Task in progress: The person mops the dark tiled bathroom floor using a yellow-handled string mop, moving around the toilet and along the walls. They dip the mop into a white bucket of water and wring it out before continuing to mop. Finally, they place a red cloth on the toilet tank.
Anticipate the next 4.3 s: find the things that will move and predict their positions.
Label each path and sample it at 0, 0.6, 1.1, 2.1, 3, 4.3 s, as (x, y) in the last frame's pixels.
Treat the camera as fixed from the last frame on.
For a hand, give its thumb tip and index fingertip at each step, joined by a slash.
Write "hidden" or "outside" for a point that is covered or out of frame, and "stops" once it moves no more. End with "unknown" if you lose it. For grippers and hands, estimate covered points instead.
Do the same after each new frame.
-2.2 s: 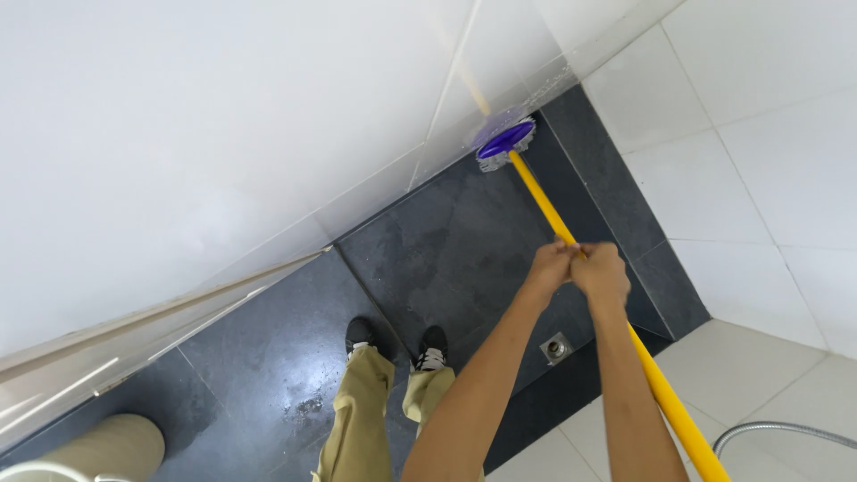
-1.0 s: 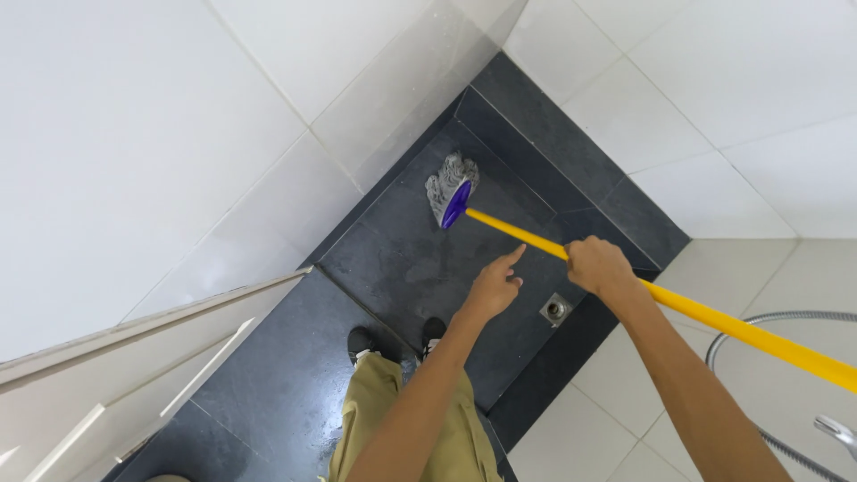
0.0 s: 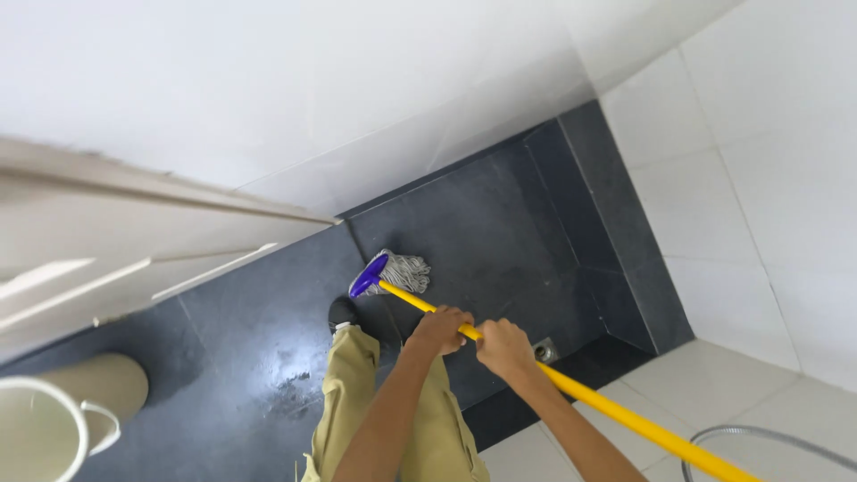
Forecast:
yellow-handled string mop: (466, 329) (422, 376) (347, 364) (278, 378) (273, 412) (209, 403)
left hand: (464, 339)/(473, 324) (428, 390)/(431, 373) (362, 372)/(366, 361) (268, 374)/(264, 368) (288, 396)/(261, 393) (221, 415)/(233, 396)
right hand: (479, 341)/(479, 334) (420, 389)/(422, 374) (337, 375)/(339, 364) (263, 391)/(270, 382) (274, 453)/(288, 438) (206, 427)/(198, 406)

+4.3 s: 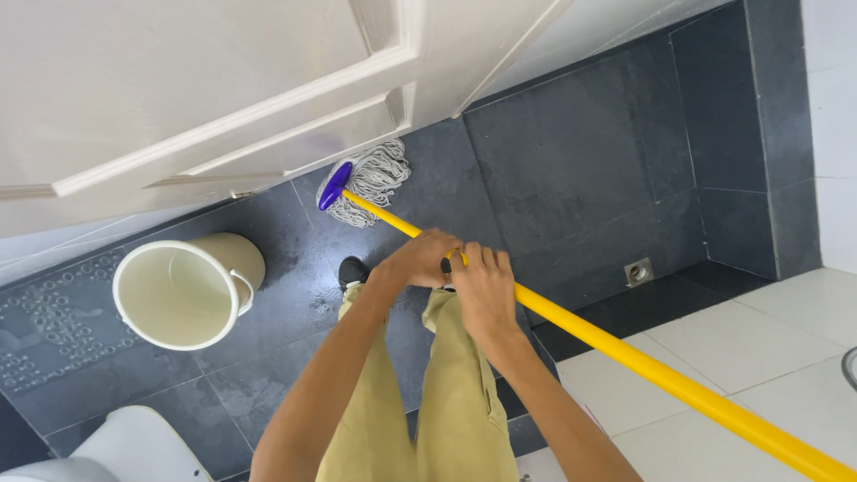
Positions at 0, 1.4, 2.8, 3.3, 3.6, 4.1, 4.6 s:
yellow-handled string mop: (453, 253) (580, 208) (514, 227) (575, 188) (488, 194) (399, 242) (530, 216)
left hand: (453, 268)/(462, 252) (599, 194)/(574, 210) (501, 227)/(511, 217) (577, 176)/(555, 194) (491, 184)/(479, 198) (401, 237)/(393, 244) (515, 215)/(524, 209)
right hand: (469, 271)/(458, 251) (647, 191)/(649, 223) (559, 211)/(571, 232) (631, 169)/(641, 196) (514, 173)/(523, 190) (416, 221)/(428, 237) (578, 199)/(586, 221)

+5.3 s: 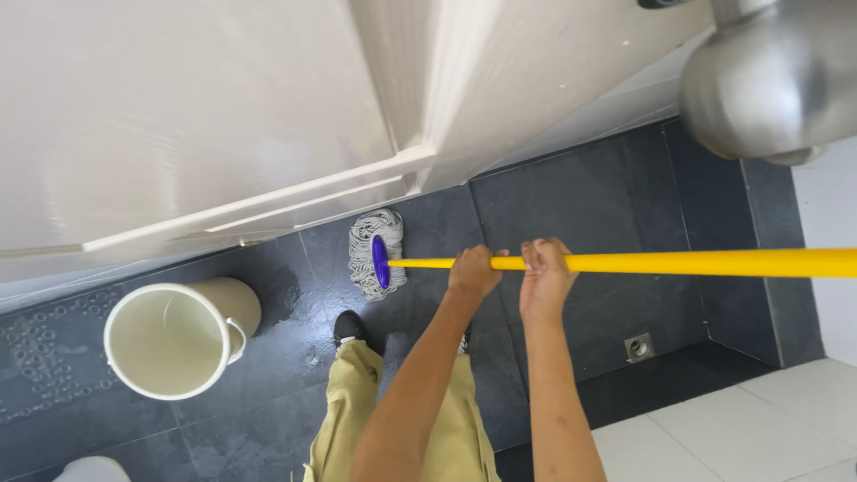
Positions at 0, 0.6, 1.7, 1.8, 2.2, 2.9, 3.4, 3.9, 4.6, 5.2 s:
yellow-handled string mop: (506, 262) (405, 317) (558, 294) (530, 304) (421, 320) (575, 347) (559, 350) (550, 349) outside (568, 424)
left hand: (506, 253)/(487, 261) (404, 309)/(395, 315) (557, 284)/(540, 286) (525, 292)/(509, 292) (410, 318)/(405, 314) (566, 354)/(559, 345) (550, 355)/(549, 346) (535, 342)/(527, 334) outside (549, 415)/(543, 400)
right hand: (540, 244)/(549, 265) (430, 304)/(435, 314) (602, 296)/(608, 314) (569, 301)/(575, 315) (462, 311)/(464, 330) (613, 336)/(610, 356) (596, 356)/(584, 374) (591, 371)/(586, 386) outside (622, 451)/(614, 465)

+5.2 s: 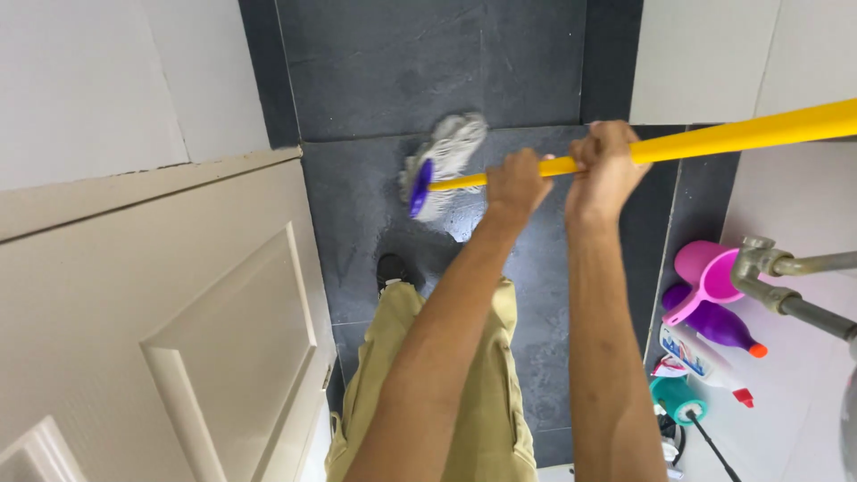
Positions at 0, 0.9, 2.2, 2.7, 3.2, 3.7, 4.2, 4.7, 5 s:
yellow-handled string mop: (554, 166) (448, 109) (464, 190) (435, 190) (512, 205) (513, 206) (403, 180) (456, 151) (460, 226)
left hand: (549, 168)/(532, 166) (457, 140)/(444, 154) (489, 170)/(489, 195) (451, 167)/(461, 179) (583, 176)/(589, 182) (545, 186)/(538, 210) (447, 186)/(430, 181) (469, 176)/(462, 171) (501, 224)/(491, 238)
right hand: (597, 126)/(605, 152) (447, 78)/(452, 103) (408, 183)/(405, 179) (382, 195)/(384, 194) (517, 200)/(523, 198) (450, 211)/(453, 205) (388, 171)/(388, 166) (453, 143)/(456, 163) (467, 238)/(469, 236)

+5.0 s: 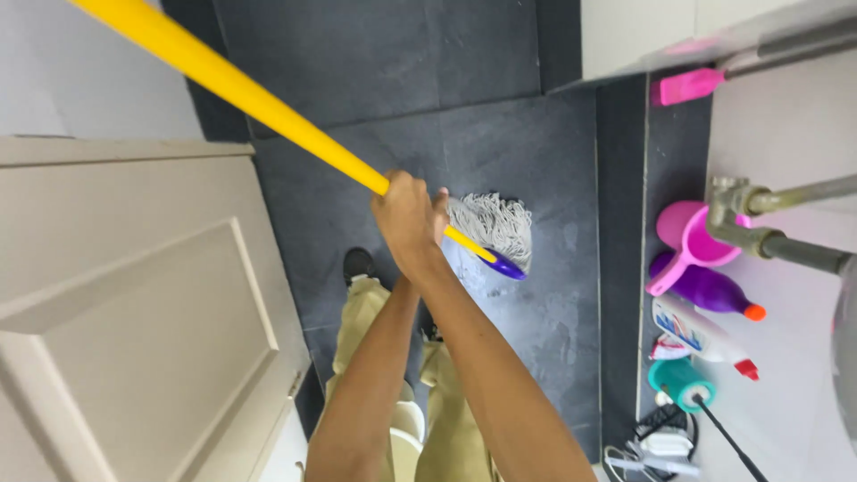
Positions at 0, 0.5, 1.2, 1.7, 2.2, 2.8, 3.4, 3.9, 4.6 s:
yellow-handled string mop: (386, 187) (426, 240) (339, 132) (305, 129) (359, 228) (67, 232) outside (208, 446) outside
left hand: (442, 188)/(433, 204) (465, 241)/(463, 246) (405, 104)/(394, 92) (347, 160)/(306, 123) (405, 264)/(349, 217) (183, 153)/(162, 139) outside (277, 356)/(276, 348) outside
right hand: (380, 191)/(385, 190) (433, 250)/(435, 246) outside/(188, 38) (259, 31)/(282, 64) (321, 197)/(353, 213) unknown

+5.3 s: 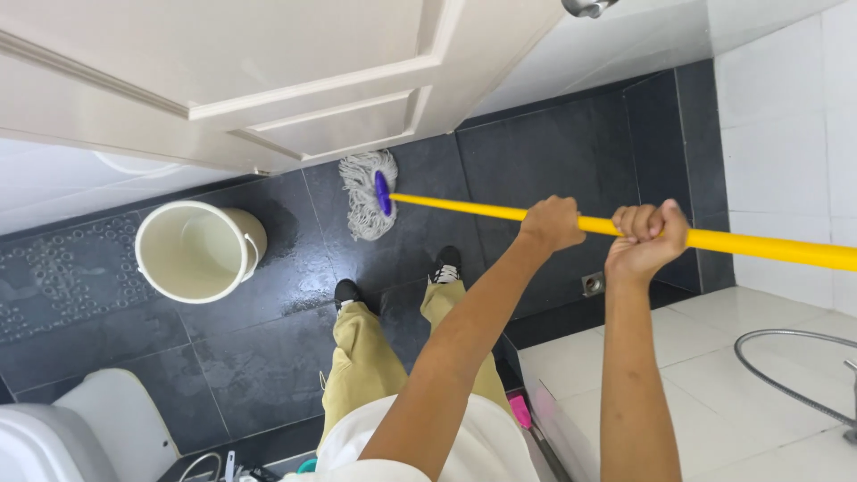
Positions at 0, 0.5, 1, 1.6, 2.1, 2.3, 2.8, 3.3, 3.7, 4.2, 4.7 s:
yellow-handled string mop: (592, 225) (440, 233) (634, 208) (636, 224) (439, 263) (387, 290) (360, 295) (337, 291) (318, 304) (180, 387) (56, 423)
left hand: (579, 227)/(568, 219) (438, 230)/(436, 229) (638, 207)/(623, 210) (636, 233)/(621, 224) (443, 267)/(431, 257) (392, 293)/(383, 285) (345, 297)/(339, 300) (312, 295)/(313, 299) (315, 284)/(313, 288) (227, 378)/(206, 360) (90, 401)/(112, 389)
right hand: (674, 201)/(659, 236) (486, 215)/(485, 240) (748, 182)/(728, 222) (738, 193)/(730, 228) (477, 236)/(479, 261) (410, 268)/(414, 291) (376, 353)/(362, 292) (331, 372)/(341, 328) (338, 306)/(347, 302) (230, 400)/(253, 397) (68, 447)/(76, 436)

